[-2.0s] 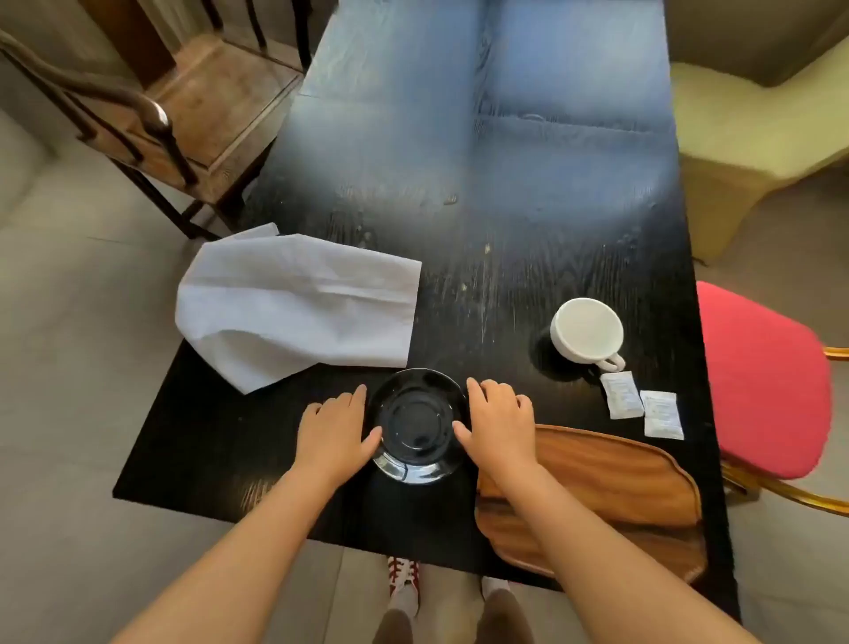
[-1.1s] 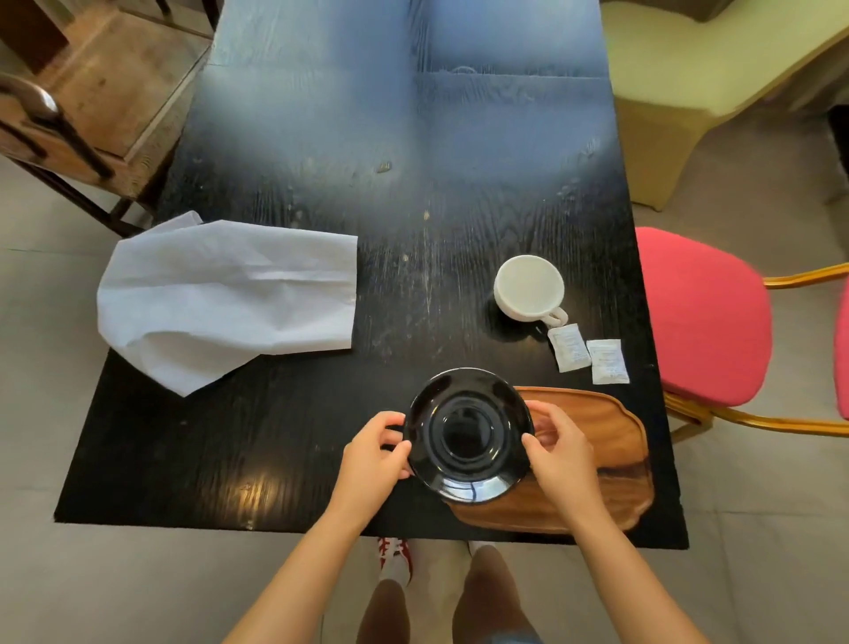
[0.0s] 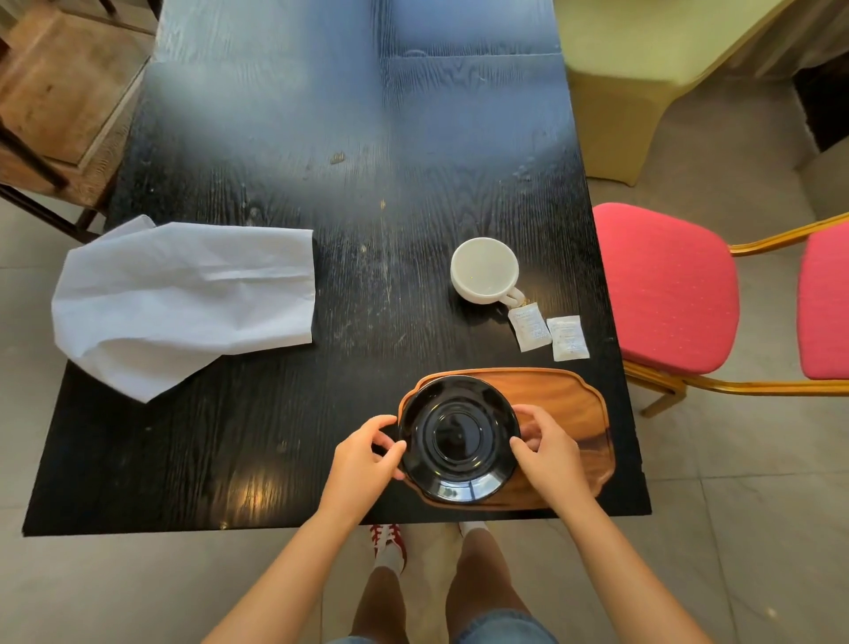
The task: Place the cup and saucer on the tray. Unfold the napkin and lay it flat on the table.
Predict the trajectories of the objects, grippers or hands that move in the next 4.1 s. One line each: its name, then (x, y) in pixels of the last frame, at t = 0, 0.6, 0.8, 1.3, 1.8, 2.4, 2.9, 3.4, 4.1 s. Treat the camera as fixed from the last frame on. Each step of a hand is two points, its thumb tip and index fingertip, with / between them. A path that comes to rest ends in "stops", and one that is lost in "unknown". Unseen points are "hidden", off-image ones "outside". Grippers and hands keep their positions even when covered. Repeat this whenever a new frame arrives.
white cup: (484, 271) (485, 269) (480, 272) (462, 312) (464, 341) (459, 429) (460, 438) (462, 441) (459, 460)
left hand: (402, 445)/(398, 417) (450, 320)/(480, 272) (454, 332)/(474, 282) (431, 326)/(413, 289) (428, 345)/(439, 320) (422, 435)/(417, 404) (425, 446)/(420, 412) (422, 442)/(411, 410) (200, 406)/(184, 382)
right hand: (511, 435)/(512, 407) (516, 303)/(508, 267) (518, 292)/(506, 272) (491, 326)/(497, 281) (498, 348)/(489, 324) (489, 428)/(486, 398) (493, 435)/(491, 409) (495, 430)/(494, 402) (270, 362)/(259, 326)

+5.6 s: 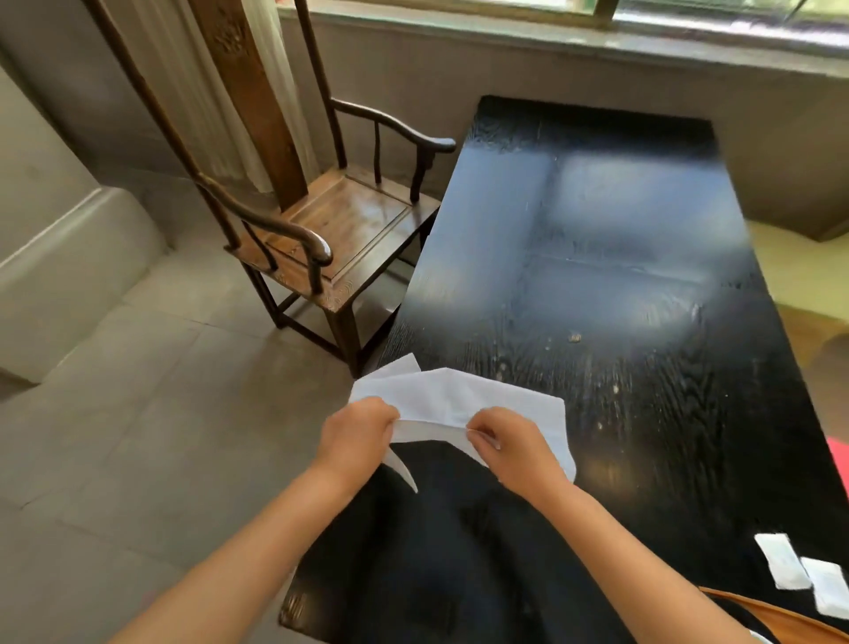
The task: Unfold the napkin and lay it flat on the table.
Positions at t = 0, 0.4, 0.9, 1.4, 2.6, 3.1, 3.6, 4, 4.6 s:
white cloth napkin: (454, 412) (444, 396) (478, 415) (558, 234) (484, 483) (478, 508) stops
left hand: (392, 414)/(397, 421) (391, 360)/(406, 361) (350, 349)/(359, 355) (404, 19)/(412, 26) (339, 600)/(338, 598) (322, 639)/(324, 627) (422, 633)/(427, 580) (416, 600)/(417, 545) (473, 529)/(479, 487)
right hand: (470, 432)/(468, 437) (549, 417)/(551, 429) (655, 394)/(652, 398) outside outside outside outside/(527, 604) (525, 628)/(548, 581) (489, 530)/(501, 491)

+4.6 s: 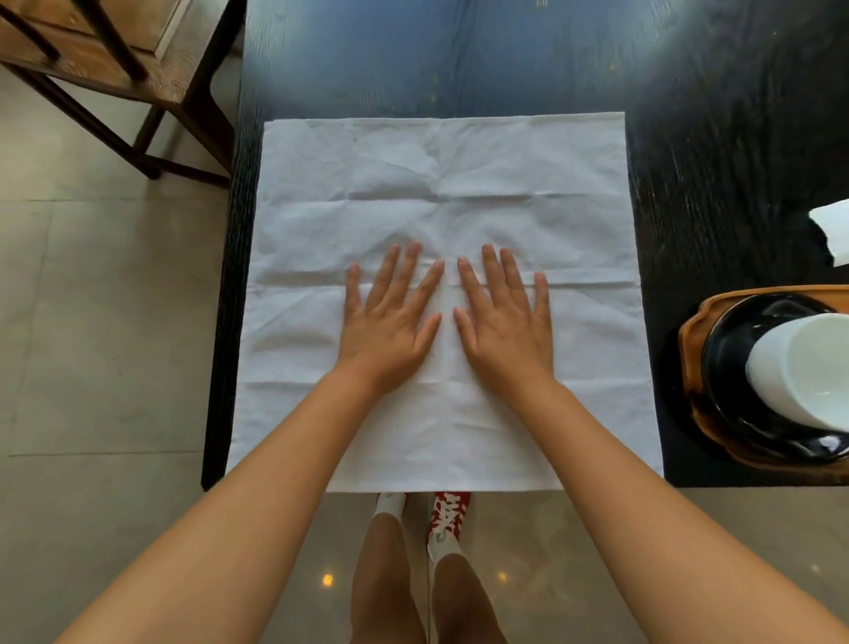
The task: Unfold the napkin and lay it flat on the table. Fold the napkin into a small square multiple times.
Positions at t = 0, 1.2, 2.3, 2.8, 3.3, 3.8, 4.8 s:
white cloth napkin: (444, 285) (444, 285) (442, 284) (438, 303) (436, 343) (436, 291) (433, 268)
left hand: (436, 312)/(434, 259) (346, 178)/(339, 128) (340, 475)/(347, 454) (328, 497)/(339, 487) (287, 443)/(300, 440) (302, 214)/(306, 216) (295, 171)/(294, 168)
right hand: (460, 309)/(466, 257) (554, 161)/(569, 111) (582, 485)/(570, 450) (588, 483)/(583, 473) (624, 458)/(626, 475) (555, 203)/(556, 205) (552, 166)/(545, 168)

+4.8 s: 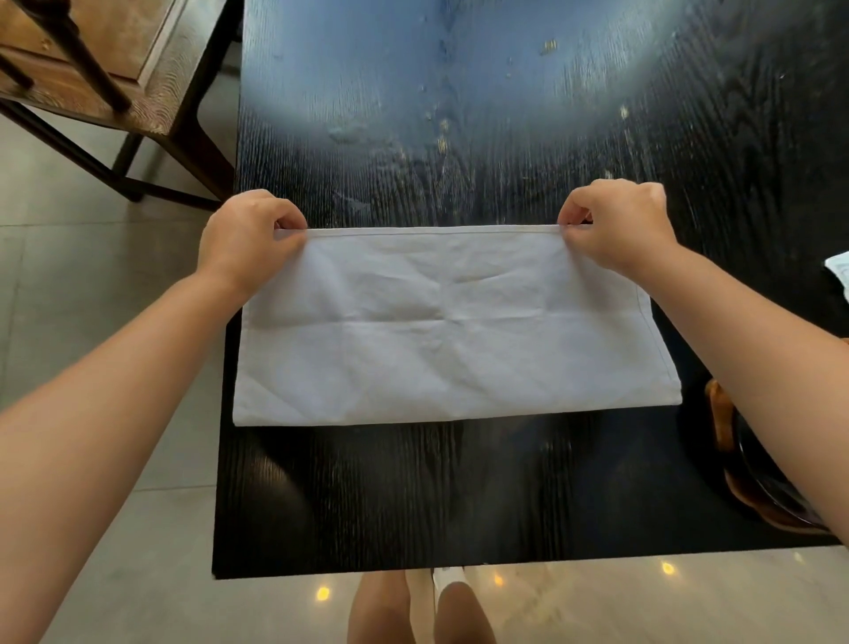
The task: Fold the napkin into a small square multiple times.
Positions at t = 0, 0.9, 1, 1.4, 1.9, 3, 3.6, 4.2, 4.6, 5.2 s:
white cloth napkin: (448, 323) (460, 444) (459, 444) (467, 448) (467, 448) (455, 416) (454, 422) (459, 423) (444, 446) (366, 425)
left hand: (301, 226)/(300, 220) (451, 400)/(438, 338) (459, 413)/(448, 351) (452, 416)/(442, 353) (341, 397)/(296, 342) (333, 455)/(319, 392) (570, 500)/(569, 430) (597, 509)/(579, 424) (559, 424)/(546, 399) (284, 335)/(298, 341)
right hand: (569, 217)/(561, 218) (601, 337)/(598, 342) (601, 339)/(597, 327) (518, 394)/(528, 333) (598, 380)/(638, 329) (587, 447)/(599, 384) (644, 496)/(701, 455) (669, 487)/(679, 488) (604, 488)/(606, 466) (273, 500)/(268, 462)

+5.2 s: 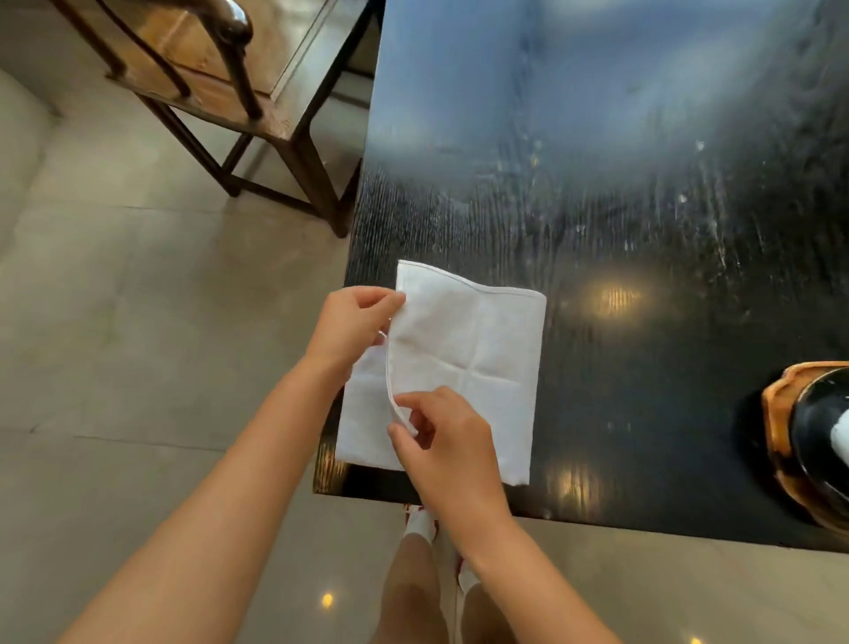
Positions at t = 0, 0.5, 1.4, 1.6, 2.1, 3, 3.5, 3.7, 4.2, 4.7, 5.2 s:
white cloth napkin: (458, 376) (436, 380) (537, 406) (572, 417) (575, 417) (575, 417) (575, 417) (576, 419) (571, 439) (574, 457) (576, 414)
left hand: (402, 295)/(414, 299) (357, 317)/(359, 323) (446, 341)/(442, 350) (486, 356)/(480, 329) (499, 370)/(495, 321) (545, 388)/(529, 332) (521, 456)/(516, 402) (525, 462)/(511, 403) (468, 497)/(493, 457) (480, 471)/(482, 452) (483, 427)/(476, 437)
right hand: (390, 415)/(388, 387) (333, 425)/(325, 400) (467, 465)/(469, 404) (503, 480)/(503, 417) (550, 370)/(570, 319) (620, 463)/(645, 406) (628, 461)/(645, 407) (628, 462)/(644, 408) (651, 539)/(646, 479) (646, 506)/(651, 476) (667, 443)/(667, 461)

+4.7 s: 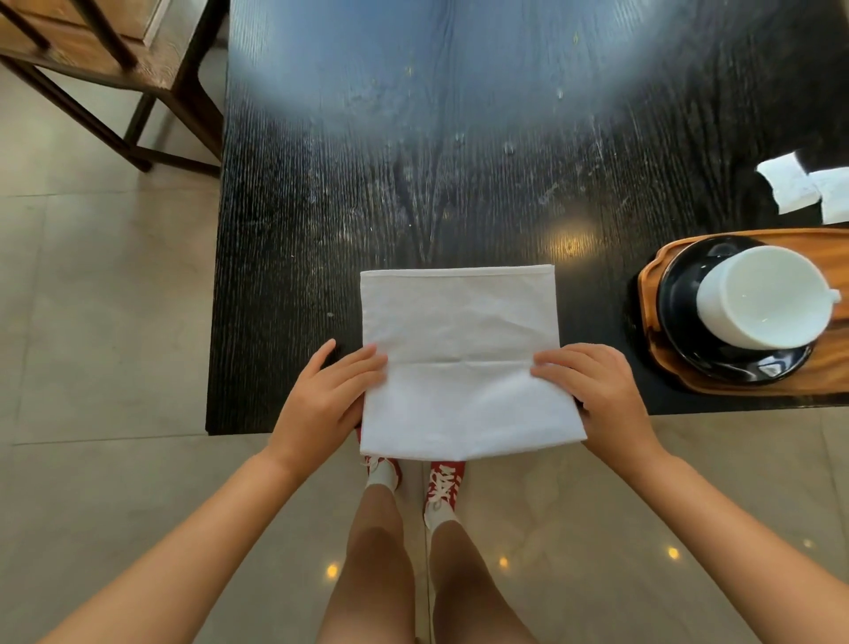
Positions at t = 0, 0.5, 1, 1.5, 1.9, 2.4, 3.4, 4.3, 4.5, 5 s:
white cloth napkin: (464, 361) (460, 318) (458, 317) (457, 317) (457, 316) (442, 337) (455, 344) (453, 299) (451, 292) (448, 287)
left hand: (373, 388)/(377, 371) (368, 343)/(367, 356) (368, 337)/(365, 335) (456, 314)/(450, 265) (408, 330)/(389, 279) (476, 303)/(446, 239) (403, 389)/(438, 342) (411, 337)/(414, 331) (409, 316)/(411, 316) (416, 305)/(418, 245)
right hand: (539, 399)/(540, 369) (549, 333)/(549, 350) (550, 323)/(554, 345) (467, 314)/(468, 266) (504, 318)/(510, 264) (461, 415)/(501, 366) (498, 409)/(493, 406) (489, 331)/(493, 333) (487, 305)/(494, 321) (483, 287)/(503, 257)

